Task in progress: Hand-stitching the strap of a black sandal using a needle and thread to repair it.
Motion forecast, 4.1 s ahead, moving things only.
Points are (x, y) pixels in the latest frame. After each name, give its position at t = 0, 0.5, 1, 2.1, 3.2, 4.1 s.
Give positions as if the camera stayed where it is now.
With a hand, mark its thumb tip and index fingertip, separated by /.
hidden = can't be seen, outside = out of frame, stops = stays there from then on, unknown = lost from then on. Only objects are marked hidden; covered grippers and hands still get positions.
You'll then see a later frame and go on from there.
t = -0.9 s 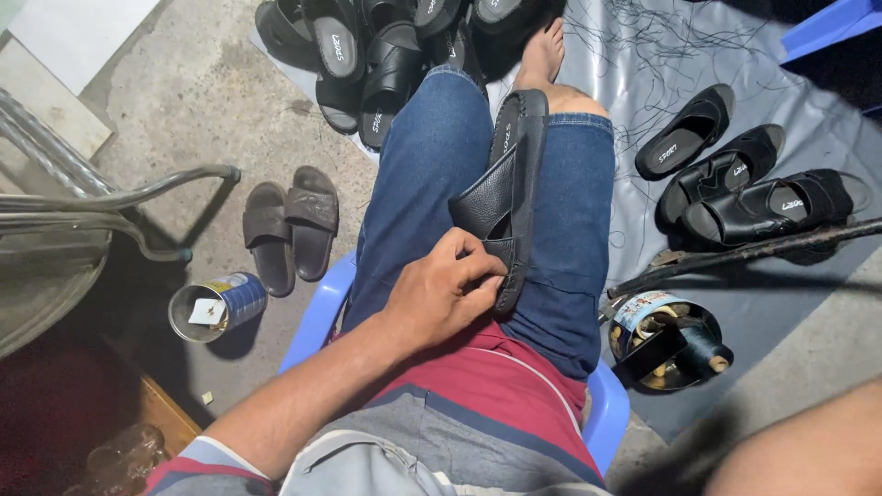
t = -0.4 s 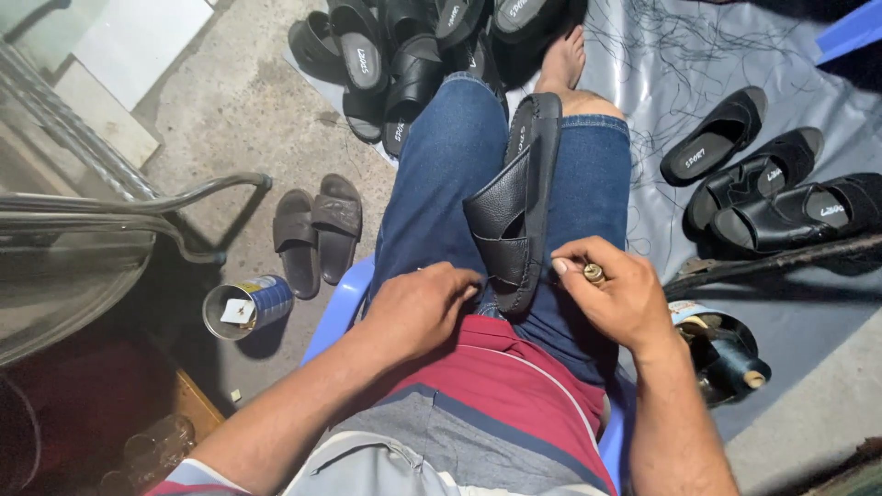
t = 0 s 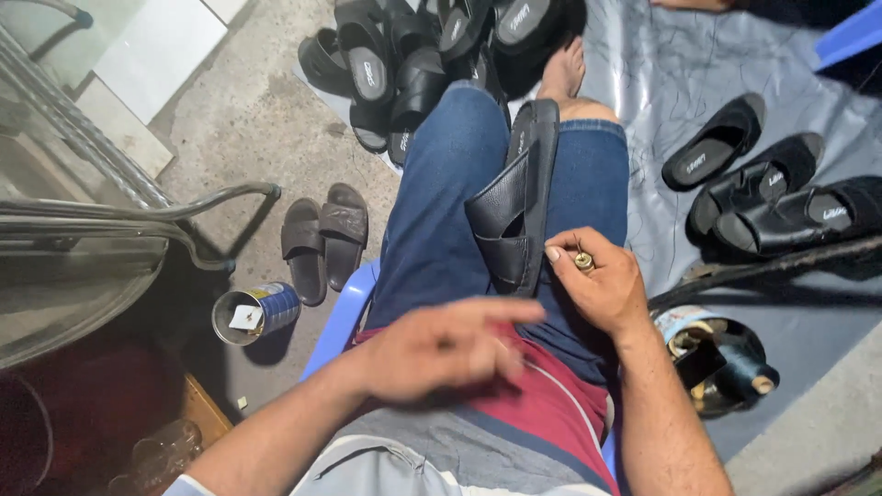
black cross-strap sandal: (517, 201) (514, 209) (514, 214) (680, 134) hidden outside
brass-handled stitching awl: (583, 260) (584, 273) (581, 280) (669, 332) hidden hidden
left hand: (490, 358)/(519, 338) (492, 289)/(490, 277) (478, 309)/(490, 289) (273, 203)/(310, 245) outside outside
right hand: (555, 253)/(551, 248) (543, 261)/(538, 254) (541, 269)/(537, 263) (707, 256)/(684, 258) unknown

